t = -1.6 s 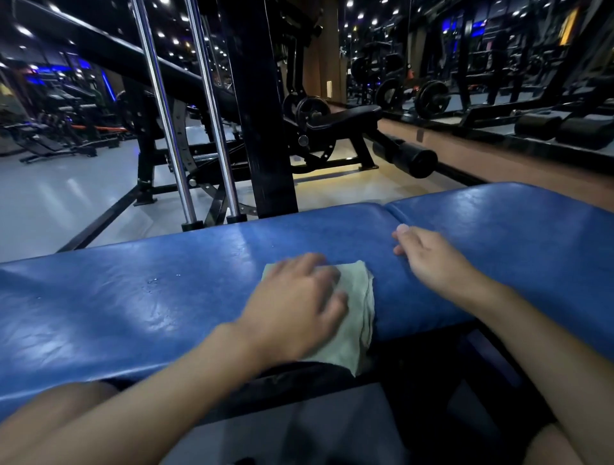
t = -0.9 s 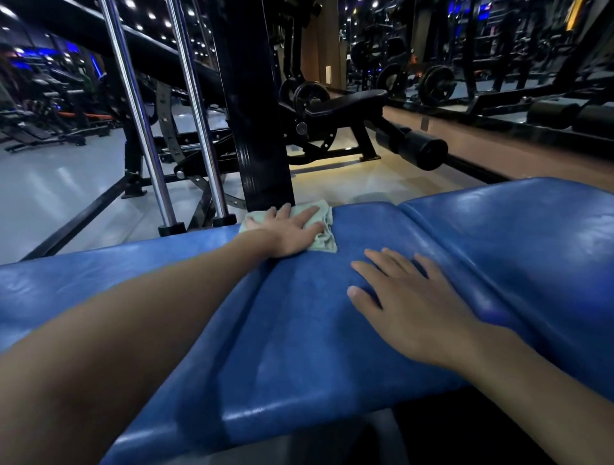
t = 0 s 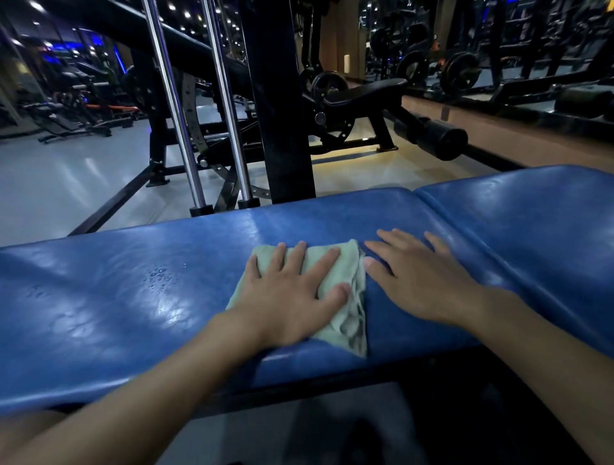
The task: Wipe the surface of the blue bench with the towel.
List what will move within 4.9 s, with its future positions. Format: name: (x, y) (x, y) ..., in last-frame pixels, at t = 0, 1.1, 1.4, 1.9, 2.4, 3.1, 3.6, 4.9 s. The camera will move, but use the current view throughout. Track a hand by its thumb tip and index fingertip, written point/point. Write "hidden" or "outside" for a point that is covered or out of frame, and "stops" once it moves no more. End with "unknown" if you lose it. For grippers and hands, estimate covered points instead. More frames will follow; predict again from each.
light green folded towel: (302, 290) (285, 330) (283, 271) (278, 220) (254, 329) (264, 221) (240, 326) (224, 327)
left hand: (346, 283)/(335, 245) (334, 334)/(320, 271) (320, 269)/(314, 235) (304, 220)/(297, 201) (304, 337)/(296, 273) (290, 222)/(285, 203) (288, 332)/(284, 272) (272, 329)/(267, 273)
right hand: (366, 254)/(364, 235) (365, 251)/(365, 234) (351, 260)/(346, 242) (350, 261)/(344, 240) (343, 256)/(341, 236) (327, 271)/(324, 245) (309, 258)/(307, 232) (302, 259)/(304, 240)

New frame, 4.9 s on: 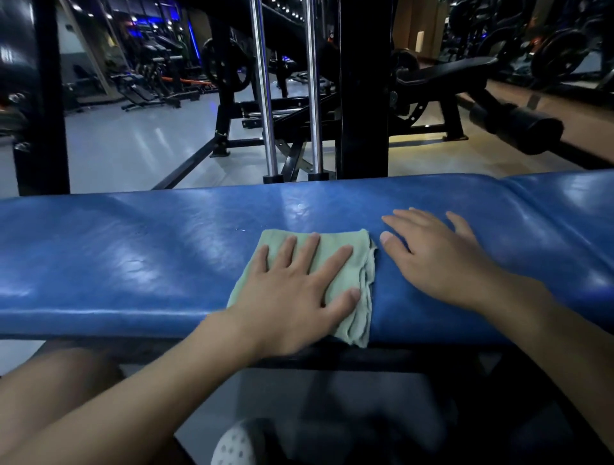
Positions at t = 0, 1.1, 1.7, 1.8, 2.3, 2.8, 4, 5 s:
light green folded towel: (307, 282) (297, 282) (303, 192) (302, 194) (268, 281) (289, 203) (262, 233) (227, 279)
left hand: (356, 289)/(349, 239) (343, 293)/(337, 243) (329, 195)/(324, 176) (327, 198)/(323, 179) (310, 291)/(312, 245) (313, 204)/(312, 182) (293, 237)/(296, 207) (263, 287)/(274, 241)
right hand: (384, 231)/(383, 214) (368, 242)/(372, 219) (351, 247)/(352, 219) (351, 247)/(352, 220) (352, 244)/(354, 221) (337, 241)/(337, 216) (323, 240)/(327, 220) (307, 234)/(313, 214)

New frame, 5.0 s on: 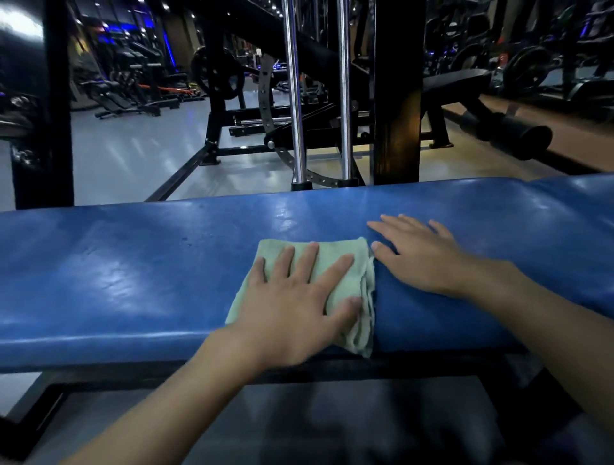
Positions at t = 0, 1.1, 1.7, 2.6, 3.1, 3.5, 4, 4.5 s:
light green folded towel: (307, 290) (281, 293) (281, 201) (262, 239) (260, 214) (221, 295) (250, 207) (233, 252)
left hand: (357, 297)/(347, 248) (329, 299)/(323, 252) (306, 197)/(301, 182) (294, 241)/(291, 213) (288, 217)/(284, 196) (261, 310)/(270, 256) (274, 208)/(272, 189) (265, 255)/(268, 224)
right hand: (373, 240)/(368, 219) (367, 237)/(363, 221) (346, 245)/(340, 222) (321, 246)/(322, 225) (322, 244)/(321, 222) (317, 235)/(322, 218) (303, 246)/(305, 223) (304, 244)/(306, 221)

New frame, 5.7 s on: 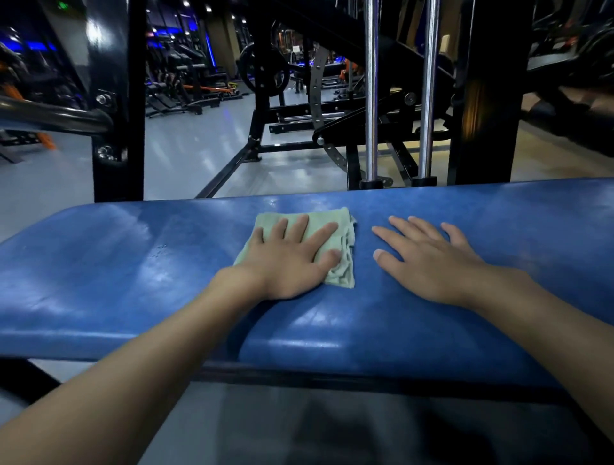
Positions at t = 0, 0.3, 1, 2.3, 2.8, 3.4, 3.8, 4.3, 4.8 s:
light green folded towel: (299, 246) (287, 306) (292, 203) (280, 210) (246, 306) (270, 207) (213, 304) (253, 220) (229, 251)
left hand: (335, 250)/(334, 220) (337, 321)/(333, 262) (323, 204)/(314, 186) (311, 215)/(307, 194) (290, 323)/(301, 261) (300, 208)/(296, 189) (252, 322)/(270, 263) (280, 222)/(281, 200) (261, 256)/(266, 225)
right hand: (378, 247)/(374, 221) (365, 243)/(365, 219) (361, 249)/(358, 224) (344, 252)/(343, 226) (332, 240)/(333, 218) (324, 250)/(325, 226) (323, 250)/(327, 228) (308, 252)/(311, 229) (308, 251)/(313, 227)

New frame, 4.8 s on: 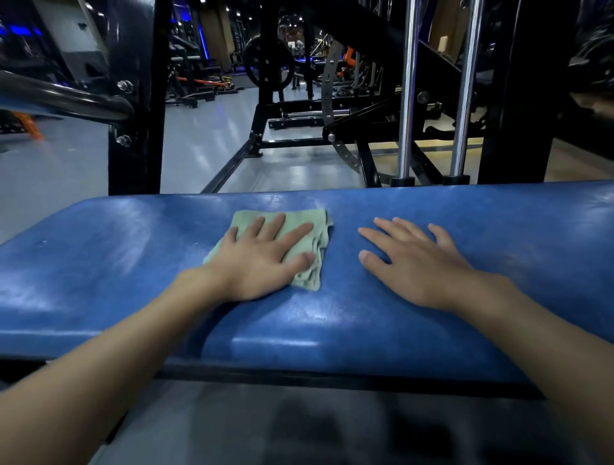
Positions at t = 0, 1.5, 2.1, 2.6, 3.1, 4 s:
light green folded towel: (274, 247) (216, 302) (254, 202) (196, 302) (235, 215) (183, 283)
left hand: (313, 253)/(310, 221) (257, 316)/(271, 257) (282, 201)/(278, 183) (232, 315)/(254, 260) (263, 213)/(262, 194) (214, 286)/(235, 242)
right hand: (363, 249)/(360, 224) (318, 237)/(323, 213) (316, 243)/(318, 220) (312, 235)/(316, 218) (291, 243)/(294, 220) (278, 243)/(283, 220)

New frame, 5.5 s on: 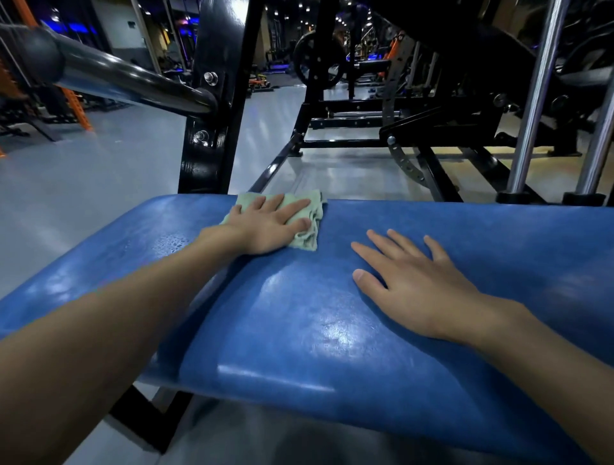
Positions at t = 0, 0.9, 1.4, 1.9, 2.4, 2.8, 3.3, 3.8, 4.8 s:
light green folded towel: (275, 220) (247, 278) (268, 213) (194, 329) (250, 211) (207, 270) (204, 260) (229, 211) (212, 205)
left hand: (307, 220)/(306, 199) (288, 286)/(294, 245) (300, 216)/(298, 194) (231, 353)/(261, 281) (278, 212)/(279, 192) (240, 280)/(255, 241) (236, 265)/(246, 231) (255, 214)/(259, 193) (235, 205)/(241, 186)
right hand: (357, 268)/(352, 238) (330, 272)/(332, 240) (332, 271)/(333, 239) (312, 258)/(318, 226) (302, 266)/(306, 235) (301, 266)/(306, 236) (257, 269)/(269, 237) (259, 266)/(269, 236) (228, 257)/(241, 230)

